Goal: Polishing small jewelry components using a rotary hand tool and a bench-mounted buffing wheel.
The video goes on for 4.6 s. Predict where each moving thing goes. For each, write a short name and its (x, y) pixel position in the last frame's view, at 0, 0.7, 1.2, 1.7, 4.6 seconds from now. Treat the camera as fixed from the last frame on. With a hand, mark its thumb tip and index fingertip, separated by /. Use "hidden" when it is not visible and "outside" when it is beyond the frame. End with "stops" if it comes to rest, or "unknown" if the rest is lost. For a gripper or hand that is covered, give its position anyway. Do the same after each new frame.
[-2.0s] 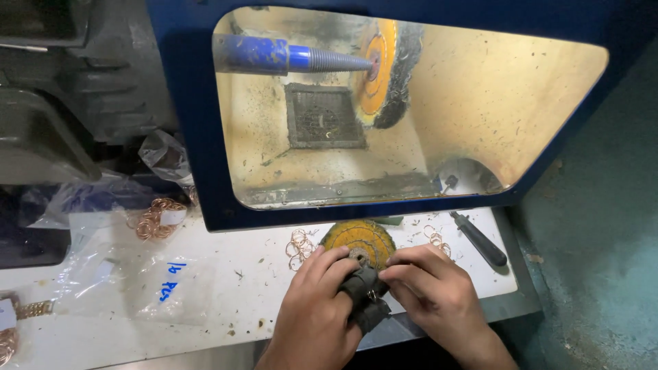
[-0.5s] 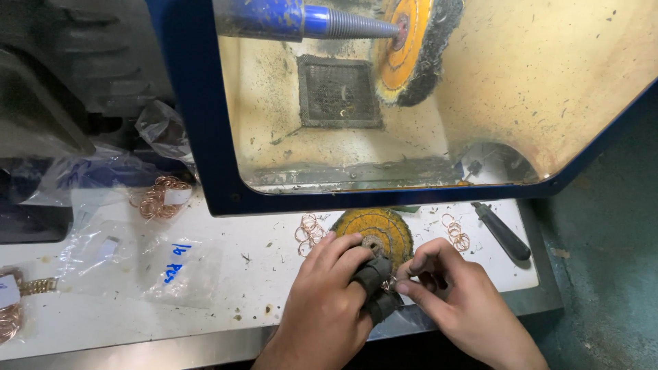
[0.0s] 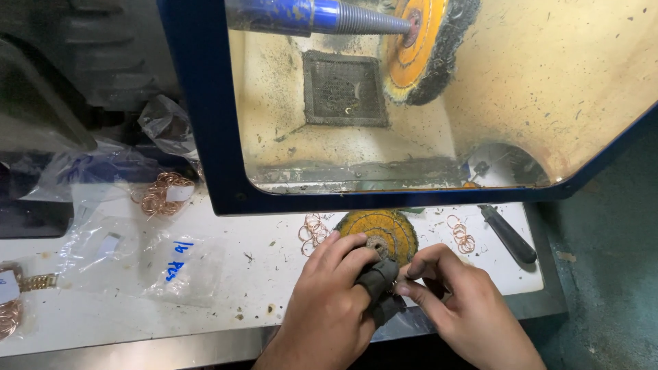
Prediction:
right hand: (402, 290)/(416, 278) (400, 292)/(415, 274) (396, 291)/(412, 268) (417, 273)/(425, 255) (455, 283)/(464, 255)

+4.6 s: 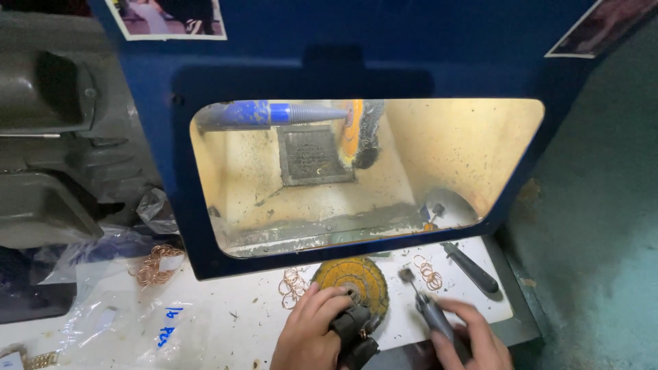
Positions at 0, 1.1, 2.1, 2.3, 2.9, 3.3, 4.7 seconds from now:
grey rotary hand tool: (436, 319) (431, 319) (404, 328) stops
left hand: (354, 341)/(354, 316) (344, 363)/(346, 344) (338, 359)/(342, 346) (339, 362)/(352, 331) (345, 356)/(366, 318) (345, 356)/(358, 325) (348, 356)/(369, 314)
right hand: (427, 319)/(433, 291) (423, 323)/(431, 303) (388, 336)/(394, 311) stops

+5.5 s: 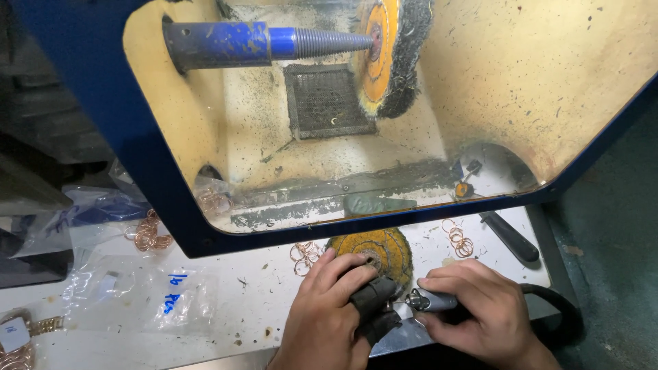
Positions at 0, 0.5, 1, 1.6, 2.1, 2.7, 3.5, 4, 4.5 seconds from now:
grey rotary hand tool: (435, 301) (434, 300) (435, 301) (435, 300) (434, 301) (436, 301) (437, 299) (437, 300) (470, 295)
left hand: (365, 328)/(388, 290) (363, 330)/(382, 294) (360, 332)/(380, 299) (379, 320)/(390, 289) (375, 321)/(392, 286) (365, 331)/(380, 296) (365, 327)/(385, 292) (364, 327)/(375, 303) (362, 332)/(377, 298)
right hand: (414, 311)/(424, 284) (414, 309)/(424, 283) (413, 310)/(424, 284) (414, 310)/(424, 284) (413, 309)/(423, 284) (414, 311)/(425, 285) (414, 308)/(426, 283) (415, 309)/(426, 283) (449, 297)/(469, 278)

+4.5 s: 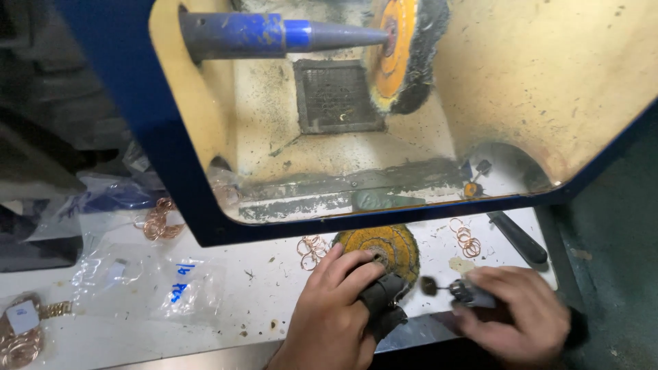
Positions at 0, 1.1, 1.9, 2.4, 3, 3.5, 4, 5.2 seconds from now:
grey rotary hand tool: (477, 295) (493, 276) hidden hidden hidden hidden hidden hidden
small copper ring: hidden hidden hidden hidden hidden (476, 244) (391, 279) (387, 290)
left hand: (367, 328)/(383, 295) (280, 280)/(279, 277) (285, 350)/(274, 309) (291, 344)/(278, 317) (268, 313)/(282, 298) (270, 324)/(279, 296) (279, 329)/(282, 297) (344, 341)/(328, 293)
right hand: (455, 296)/(476, 278) (471, 267)/(493, 257) unknown

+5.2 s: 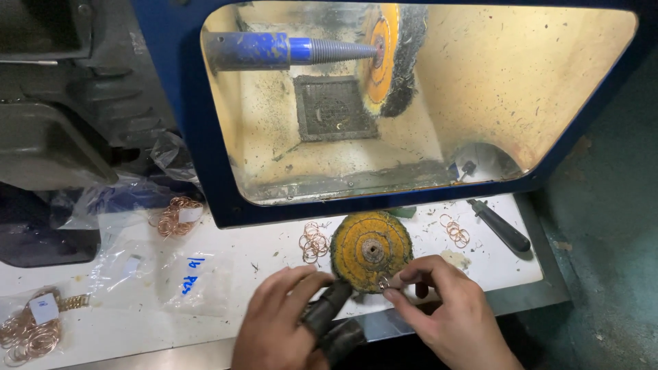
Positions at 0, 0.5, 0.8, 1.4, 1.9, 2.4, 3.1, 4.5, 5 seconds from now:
small copper ring: hidden hidden hidden (463, 235) (434, 259) (389, 285) (395, 280) (388, 289) (388, 289)
left hand: (346, 329)/(330, 284) (381, 299)/(378, 278) (374, 302)/(369, 292) (388, 299)/(379, 268) (373, 307)/(374, 279) (373, 305)/(375, 280) stops
right hand: (390, 296)/(404, 281) (396, 296)/(402, 287) (393, 295)/(400, 286) (471, 247)/(468, 229) (437, 263)/(435, 256) (392, 287)/(408, 270) (402, 278)/(394, 271) (397, 295)/(420, 293) (394, 295)/(413, 287)

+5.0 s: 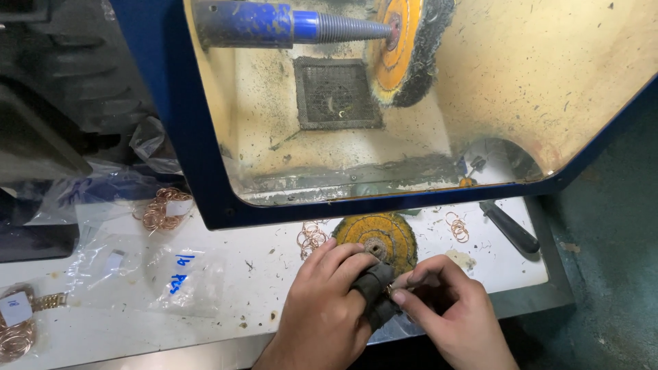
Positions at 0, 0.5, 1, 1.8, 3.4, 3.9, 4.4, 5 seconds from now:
small copper ring: (390, 291) (389, 293) (390, 293) (392, 289) (391, 293) (394, 296) (395, 279) (396, 261)
small copper ring: (392, 290) (391, 292) (392, 291) (393, 289) (392, 293) (395, 296) (397, 279) (398, 261)
left hand: (370, 306)/(374, 282) (375, 311)/(378, 283) (377, 305)/(376, 287) (377, 305)/(374, 288) (379, 311)/(376, 293) (385, 309)/(387, 285) (393, 306)/(384, 275) (377, 284)/(385, 263)
right hand: (397, 295)/(417, 287) (397, 297)/(412, 285) (393, 303)/(409, 279) (398, 302)/(412, 272) unknown

